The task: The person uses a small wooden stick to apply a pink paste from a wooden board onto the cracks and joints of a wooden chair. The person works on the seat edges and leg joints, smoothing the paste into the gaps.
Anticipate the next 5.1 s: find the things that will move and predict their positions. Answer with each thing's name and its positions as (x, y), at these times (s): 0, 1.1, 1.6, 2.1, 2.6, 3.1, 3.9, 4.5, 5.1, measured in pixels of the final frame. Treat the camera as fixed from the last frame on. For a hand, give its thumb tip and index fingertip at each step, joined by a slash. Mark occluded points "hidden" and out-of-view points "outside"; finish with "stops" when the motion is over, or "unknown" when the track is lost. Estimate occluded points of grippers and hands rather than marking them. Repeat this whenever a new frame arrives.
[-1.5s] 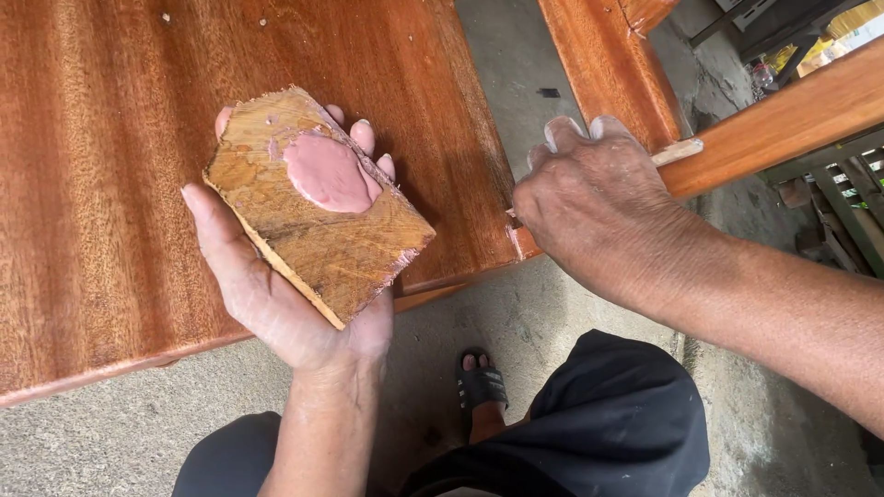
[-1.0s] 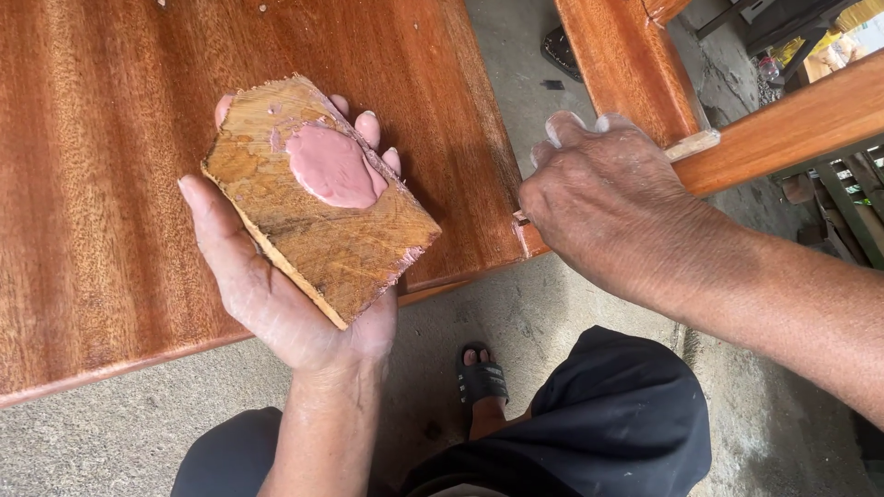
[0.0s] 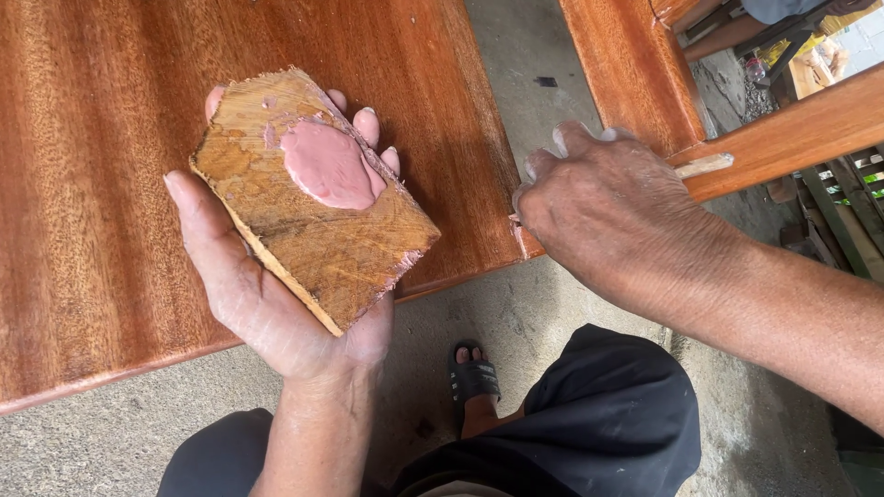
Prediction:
wooden board with pink paste: (314, 199) (310, 199) (309, 193) (303, 191) (299, 190) (290, 196) (308, 192) (311, 195) (303, 196)
small wooden stick: (691, 170) (695, 184) (684, 168) (683, 150) (673, 158) (674, 163) (705, 179) (683, 186) (724, 195)
left hand: (159, 193)/(226, 108) (159, 191)/(228, 116) (153, 187)/(221, 107) (152, 186)/(221, 110) (142, 183)/(209, 108) (136, 186)/(203, 109) (154, 187)/(223, 108) (158, 194)/(242, 118) (156, 203)/(239, 122)
right hand: (560, 224)/(568, 217) (569, 220)/(581, 216) (555, 219)/(569, 213) (562, 202)/(572, 214) (543, 221)/(550, 209) (543, 205)/(549, 199) (557, 201)/(565, 201) (548, 222)/(556, 213) (592, 240)/(605, 231)

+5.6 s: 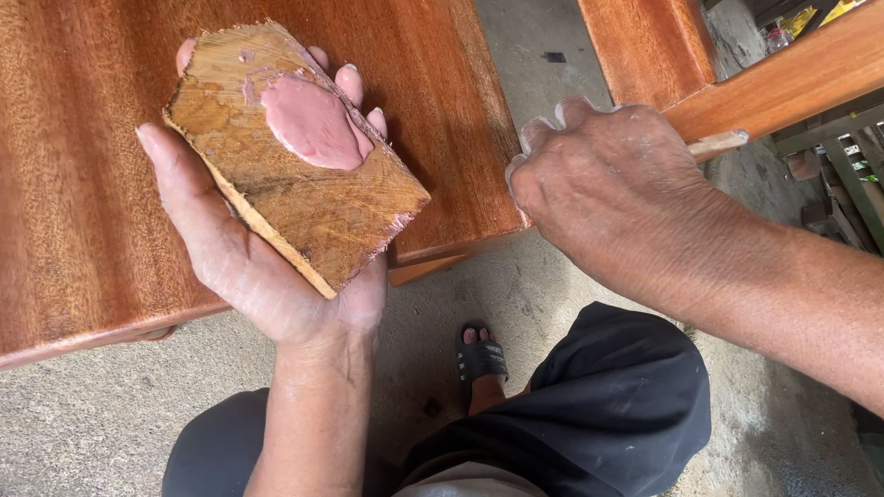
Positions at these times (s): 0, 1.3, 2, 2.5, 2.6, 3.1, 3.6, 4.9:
wooden board with pink paste: (294, 155) (286, 149) (252, 159) (272, 172) (286, 176) (375, 195) (426, 183) (440, 229)
small wooden stick: (703, 146) (722, 160) (582, 192) (597, 324) (615, 311) (544, 340) (563, 341) (606, 330)
left hand: (140, 162)/(208, 77) (123, 152)/(191, 69) (90, 151)/(155, 46) (87, 152)/(175, 52) (114, 158)/(206, 67) (185, 200)/(226, 61) (289, 215)/(370, 160) (365, 206)/(379, 170)
right hand: (558, 203)/(570, 196) (577, 201)/(589, 202) (592, 214)/(611, 206) (611, 334)/(595, 325) (629, 333)/(611, 317) (557, 348)/(540, 339) (581, 347)/(564, 338) (599, 362)/(615, 321)

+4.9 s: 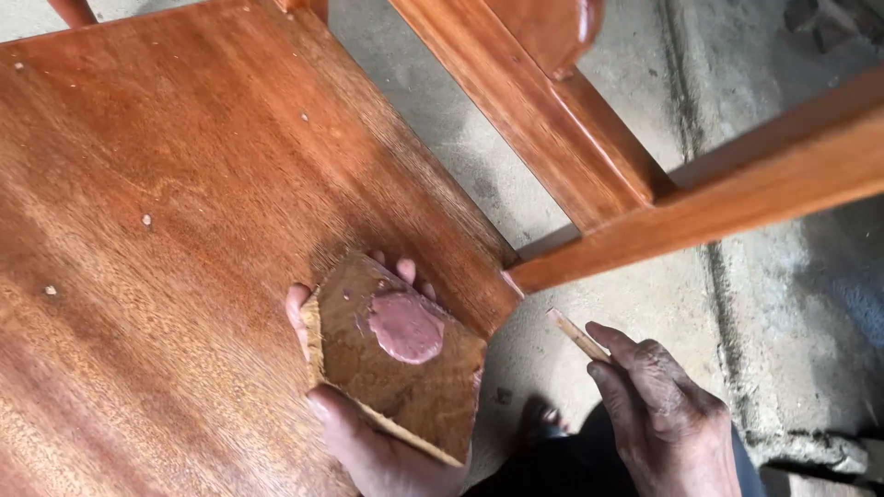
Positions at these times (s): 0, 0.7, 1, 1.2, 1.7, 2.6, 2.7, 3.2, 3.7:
wooden board with pink paste: (395, 356) (374, 377) (359, 376) (367, 373) (378, 368) (379, 369) (379, 370) (386, 368) (385, 362)
small wooden stick: (588, 347) (545, 343) (541, 331) (539, 329) (541, 327) (562, 342) (558, 337) (560, 335) (548, 324)
left hand: (303, 410)/(300, 294) (291, 427)/(308, 306) (278, 423)/(307, 305) (286, 421)/(311, 304) (299, 414)/(318, 302) (298, 410)/(321, 301) (297, 413)/(319, 301) (304, 407)/(325, 303) (308, 402)/(327, 296)
right hand: (591, 380)/(595, 337) (548, 374)/(554, 331) (541, 364)/(546, 322) (539, 359)/(542, 319) (541, 355)/(544, 317) (571, 375)/(568, 334) (569, 373)/(565, 331) (568, 369)/(569, 326) (549, 355)/(550, 315)

